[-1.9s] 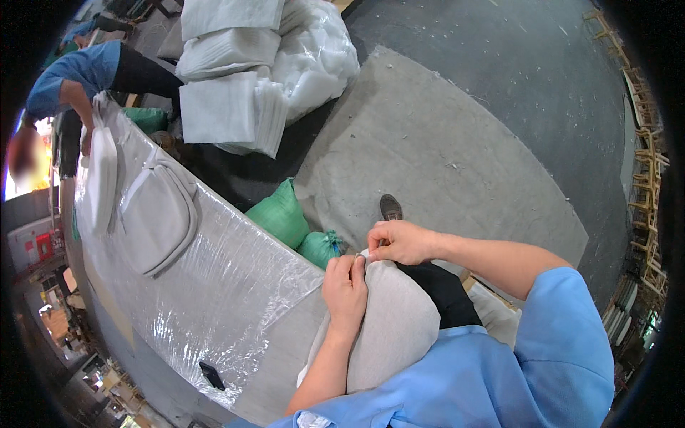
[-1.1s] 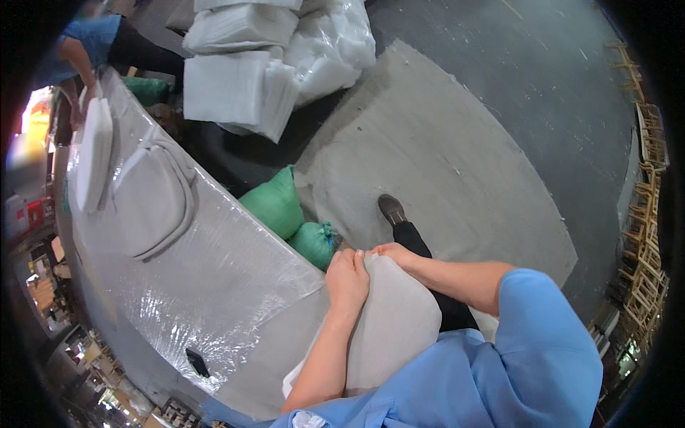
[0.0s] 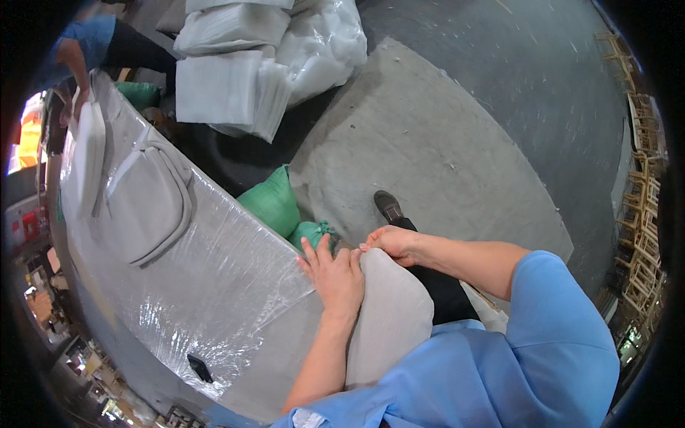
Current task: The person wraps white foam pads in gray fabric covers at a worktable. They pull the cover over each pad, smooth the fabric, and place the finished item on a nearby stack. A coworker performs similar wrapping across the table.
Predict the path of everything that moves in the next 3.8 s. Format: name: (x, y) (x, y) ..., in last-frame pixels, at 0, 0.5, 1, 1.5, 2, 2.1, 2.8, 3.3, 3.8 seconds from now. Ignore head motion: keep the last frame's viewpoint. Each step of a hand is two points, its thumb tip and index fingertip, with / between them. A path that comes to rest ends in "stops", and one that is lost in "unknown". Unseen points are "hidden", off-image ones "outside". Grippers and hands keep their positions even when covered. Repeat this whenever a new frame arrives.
foam pad in gray fabric cover: (385, 321) (377, 328) (353, 334) (364, 335) (364, 336) (364, 336) (362, 336) (362, 333) (368, 331)
left hand: (357, 252)/(350, 255) (340, 258)/(338, 252) (332, 273)/(341, 265) (332, 278)/(341, 276) (354, 236)/(356, 218) (356, 238)/(359, 221) (343, 222)/(354, 211) (330, 234)/(338, 214) (336, 264)/(341, 230)
right hand: (358, 245)/(365, 252) (350, 264)/(353, 272) (342, 265)/(342, 273) (360, 247)/(355, 272) (387, 241)/(368, 241) (386, 239)/(365, 239) (378, 222)/(359, 226) (385, 222)/(371, 221) (384, 229)/(355, 232)

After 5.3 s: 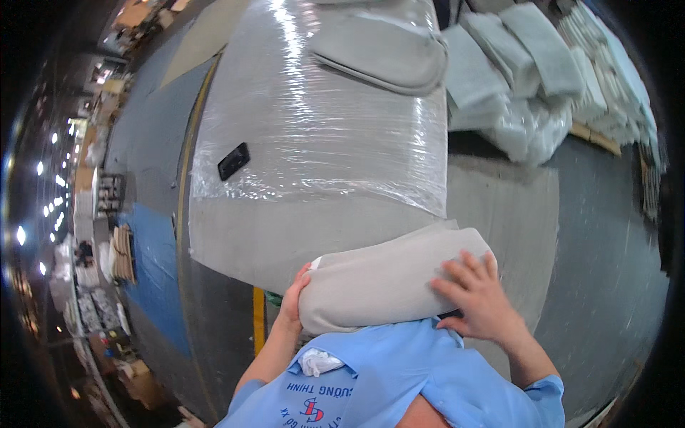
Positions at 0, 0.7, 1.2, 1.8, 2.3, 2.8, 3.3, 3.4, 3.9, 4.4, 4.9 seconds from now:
foam pad in gray fabric cover: (394, 280) (400, 205) (370, 248) (386, 262) (405, 277) (406, 271) (403, 269) (404, 270) (417, 276) (409, 279) (419, 295)
left hand: (309, 274)/(313, 264) (362, 187)/(377, 169) (365, 202)/(375, 210) (383, 251)/(373, 245) (482, 248)/(470, 248) (462, 268)/(455, 254) (450, 267)/(445, 256) (453, 267)/(446, 258) (467, 267)/(460, 267) (458, 251)/(448, 252) (462, 259)/(451, 261)
right hand: (443, 316)/(438, 279) (432, 274)/(445, 228) (442, 245)/(444, 228) (436, 268)/(436, 271) (426, 264)/(420, 265) (442, 265)/(434, 267) (442, 265)/(435, 266) (445, 266)/(437, 266) (459, 267)/(454, 267) (453, 252)/(449, 255) (464, 258)/(454, 256)

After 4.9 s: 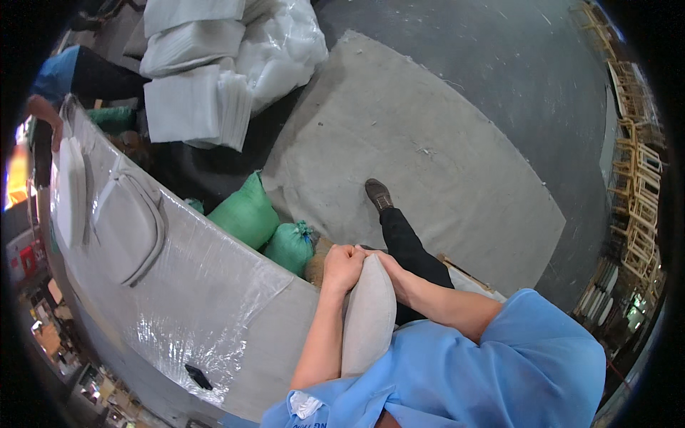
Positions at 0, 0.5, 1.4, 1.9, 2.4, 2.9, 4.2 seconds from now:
foam pad in gray fabric cover: (369, 319) (380, 324) (341, 324) (358, 330) (342, 337) (357, 336) (310, 371)
left hand: (361, 249)/(357, 260) (357, 263)/(351, 271) (304, 294)/(305, 282) (319, 318)/(317, 311) (296, 341)/(293, 341) (314, 352)/(322, 353) (317, 395)/(310, 385)
right hand: (360, 246)/(351, 260) (356, 266)/(354, 270) (360, 233)/(352, 248) (355, 228)/(362, 262) (308, 311)/(318, 281) (298, 301)/(305, 287) (267, 308)/(249, 249)

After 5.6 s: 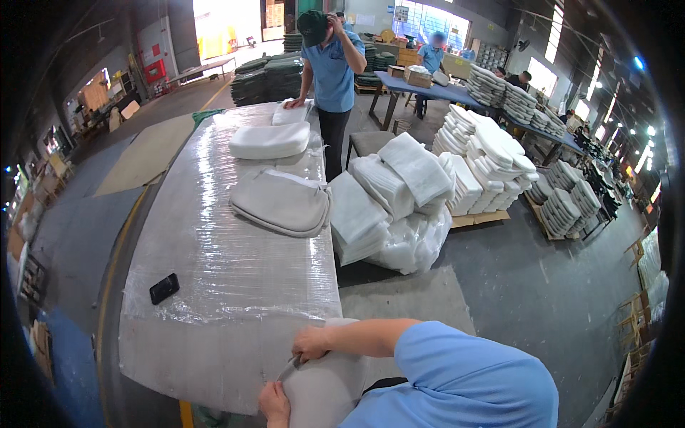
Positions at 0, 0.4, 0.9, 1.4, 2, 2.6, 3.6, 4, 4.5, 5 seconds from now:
foam pad in gray fabric cover: (323, 385) (322, 382) (323, 381) (335, 380) (336, 384) (274, 372) (323, 375) (317, 387) stops
left hand: (278, 381)/(277, 389) (272, 379)/(268, 381) (301, 427)/(269, 426) (291, 421)/outside (283, 416)/(276, 426) (217, 372)/(229, 374) (289, 370)/(277, 373) (288, 372)/(285, 371) (264, 383)/(265, 393) (265, 381)/(266, 389)
right hand: (302, 362)/(300, 356) (294, 357)/(291, 346) (335, 361)/(345, 321) (326, 347)/(353, 336) (322, 337)/(344, 334) (320, 333)/(320, 344) (341, 329)/(336, 331) (323, 346)/(325, 334) (306, 344)/(310, 340) (306, 342)/(311, 340)

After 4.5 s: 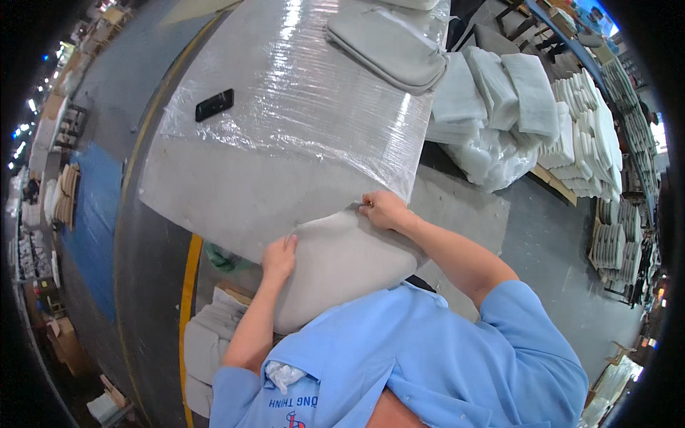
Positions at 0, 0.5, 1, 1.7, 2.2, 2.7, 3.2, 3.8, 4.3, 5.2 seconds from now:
foam pad in gray fabric cover: (342, 265) (344, 263) (342, 266) (350, 268) (339, 206) (334, 210) (322, 225) (311, 217) (322, 217) (314, 216)
left hand: (295, 237)/(290, 247) (296, 234)/(292, 243) (264, 296)/(278, 300) (278, 273)/(291, 284) (221, 169)/(239, 164) (288, 110)/(304, 107) (282, 140)/(278, 118) (272, 124)/(270, 126) (284, 126)/(283, 125) (216, 170)/(229, 168)
right hand: (360, 209)/(365, 206) (359, 207)/(365, 207) (423, 213)/(423, 224) (405, 203)/(414, 218) (460, 184)/(422, 189) (361, 255)/(360, 225) (305, 209)/(321, 160) (295, 154)/(290, 140) (301, 142)/(302, 141) (431, 208)/(409, 200)

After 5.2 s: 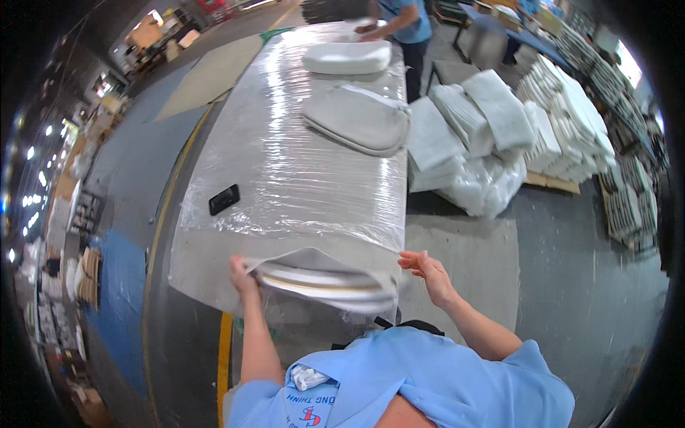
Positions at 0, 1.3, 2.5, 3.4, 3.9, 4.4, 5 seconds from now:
foam pad in gray fabric cover: (324, 281) (349, 253) (357, 249) (351, 250) (354, 239) (353, 250) (342, 234)
left hand: (236, 253)/(247, 250) (356, 241)/(337, 224) (328, 177)/(327, 178) (317, 184)/(320, 193) (310, 199)/(327, 201) (345, 203)/(363, 210) (329, 168)/(342, 182)
right hand: (416, 252)/(398, 251) (343, 151)/(326, 175) (340, 180)/(329, 163) (325, 184)/(325, 183) (331, 177)/(331, 180) (327, 187)/(327, 186) (320, 198)/(322, 200)

